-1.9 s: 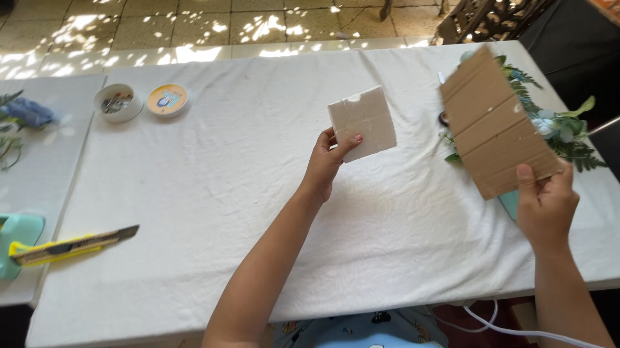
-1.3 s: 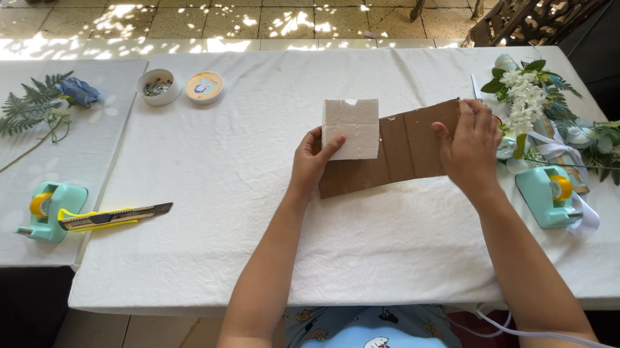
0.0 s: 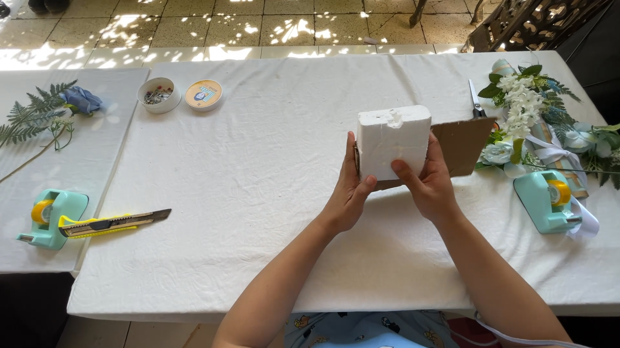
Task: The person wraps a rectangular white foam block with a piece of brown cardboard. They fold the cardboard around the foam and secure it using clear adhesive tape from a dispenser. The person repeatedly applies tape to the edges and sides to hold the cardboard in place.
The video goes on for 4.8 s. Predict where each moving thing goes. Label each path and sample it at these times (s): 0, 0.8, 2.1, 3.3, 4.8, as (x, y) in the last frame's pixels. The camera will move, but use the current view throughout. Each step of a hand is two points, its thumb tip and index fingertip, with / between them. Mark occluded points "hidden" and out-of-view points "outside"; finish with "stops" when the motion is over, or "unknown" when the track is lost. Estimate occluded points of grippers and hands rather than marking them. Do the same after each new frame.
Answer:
white foam block: (393, 143) (402, 145) (414, 132) (438, 140) (427, 159)
brown cardboard piece with green print: (444, 150) (450, 145) (421, 180) (385, 146) (383, 179)
left hand: (378, 175)/(354, 131) (393, 181)/(356, 134) (388, 177)/(360, 135) (351, 150)/(357, 132) (391, 199)/(373, 145)
right hand: (397, 161)/(408, 130) (410, 163)/(419, 134) (425, 148)/(452, 115) (431, 162)/(512, 124) (463, 154)/(472, 120)

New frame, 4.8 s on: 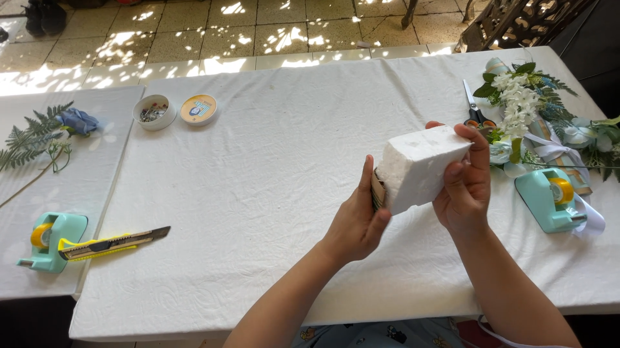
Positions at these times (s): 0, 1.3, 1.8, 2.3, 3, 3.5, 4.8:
white foam block: (422, 168) (343, 136) (327, 131) (342, 134) (345, 135) (341, 133) (390, 145)
brown cardboard piece with green print: (379, 190) (408, 138) (394, 133) (405, 139) (405, 139) (402, 136) (358, 176)
left hand: (388, 211)/(367, 156) (348, 173)/(320, 152) (336, 165)/(319, 155) (348, 170)/(328, 152) (350, 171)/(328, 152) (346, 169)/(325, 150) (375, 188)/(345, 150)
right hand: (459, 162)/(465, 127) (604, 183)/(605, 175) (612, 229)/(606, 216) (579, 199)/(573, 218) (594, 213)/(585, 213) (595, 233)/(581, 229) (395, 179)/(422, 137)

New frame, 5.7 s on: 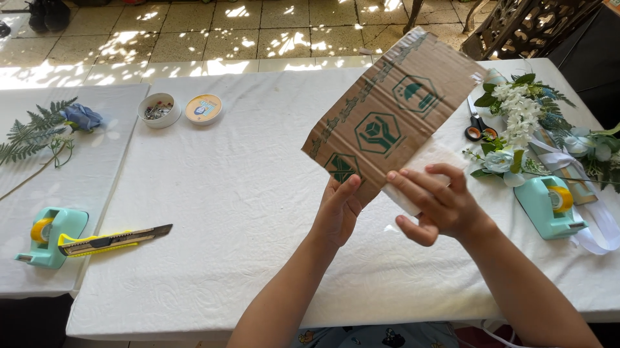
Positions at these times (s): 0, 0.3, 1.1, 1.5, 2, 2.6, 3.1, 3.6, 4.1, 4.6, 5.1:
white foam block: (424, 174) (416, 183) (406, 192) (401, 197) (401, 204) (404, 198) (395, 186) (394, 190) (397, 186) (405, 191) (402, 203)
brown cardboard piece with green print: (392, 116) (364, 140) (349, 159) (360, 144) (362, 146) (361, 140) (356, 138) (358, 138) (360, 135) stops
left hand: (359, 174)/(361, 154) (364, 175)/(365, 154) (374, 180)/(359, 158) (379, 183)/(360, 154) (388, 186)/(370, 153) (385, 179)/(373, 157) (376, 176)/(356, 147) (385, 177)/(361, 145) (387, 183)/(361, 150) (385, 188)/(363, 154) (367, 196)/(364, 170)
right hand: (392, 216)/(394, 224) (388, 201)/(433, 196) (377, 204)/(430, 185) (409, 191)/(438, 166) (399, 187)/(429, 161) (399, 180)/(426, 156) (405, 187)/(402, 195) (400, 181)/(400, 189) (395, 180)/(403, 193) (396, 186)/(414, 180) (441, 185)/(443, 165)

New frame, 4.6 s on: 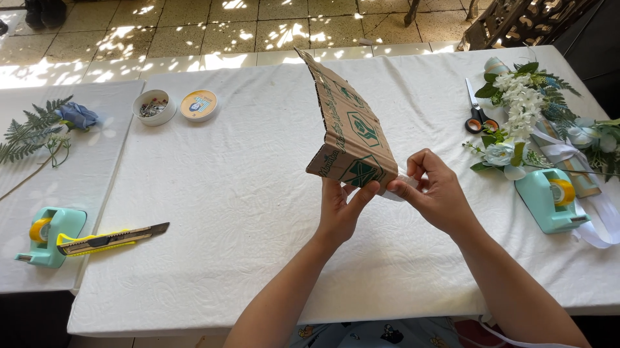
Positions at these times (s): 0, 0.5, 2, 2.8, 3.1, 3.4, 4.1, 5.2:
white foam block: (399, 189) (396, 201) (409, 197) (412, 196) (407, 197) (406, 196) (392, 187) (390, 169)
brown cardboard piece with green print: (353, 130) (355, 130) (396, 122) (408, 109) (411, 105) (413, 104) (400, 102) (371, 96)
left hand: (379, 186)/(356, 151) (361, 194)/(358, 168) (376, 181)/(380, 157) (400, 192)/(362, 173) (390, 184)/(358, 176) (390, 182)/(358, 175) (370, 170)/(343, 165) (348, 157)/(330, 159)
right hand: (391, 183)/(409, 176) (435, 182)/(438, 161) (423, 146)/(423, 135) (413, 155)/(435, 133) (409, 159)/(433, 136) (411, 159)/(436, 136) (408, 161)/(410, 144) (393, 181)/(435, 130)

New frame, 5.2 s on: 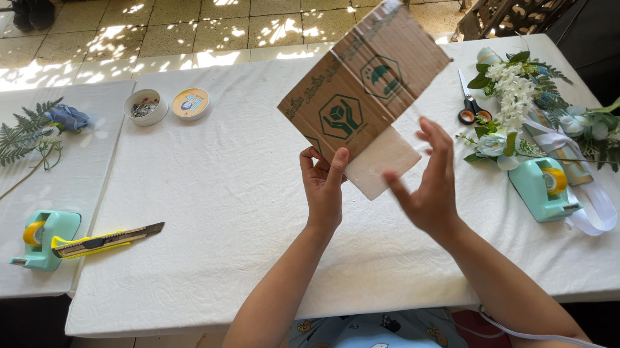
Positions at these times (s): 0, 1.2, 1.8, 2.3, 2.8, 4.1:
brown cardboard piece with green print: (361, 89) (349, 90) (347, 90) (348, 89) (356, 91) (342, 88)
left hand: (340, 151)/(322, 154) (338, 157)/(322, 163) (347, 161)/(322, 167) (338, 159)/(321, 167) (348, 162)/(331, 169) (331, 155)/(312, 167)
right hand: (384, 174)/(426, 122) (346, 180)/(384, 125) (348, 182)/(369, 129) (348, 181)/(373, 124) (346, 180)/(380, 126) (427, 193)/(443, 137)

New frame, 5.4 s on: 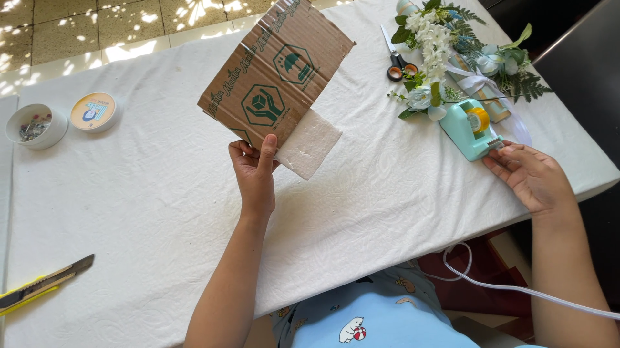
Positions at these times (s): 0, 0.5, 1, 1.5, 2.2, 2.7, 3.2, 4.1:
white foam block: (308, 144) (310, 143) (314, 143) (309, 139) (321, 132) (291, 144) (297, 146) (302, 138)
brown cardboard piece with green print: (276, 77) (277, 75) (284, 72) (275, 68) (283, 55) (263, 69) (274, 73) (268, 66)

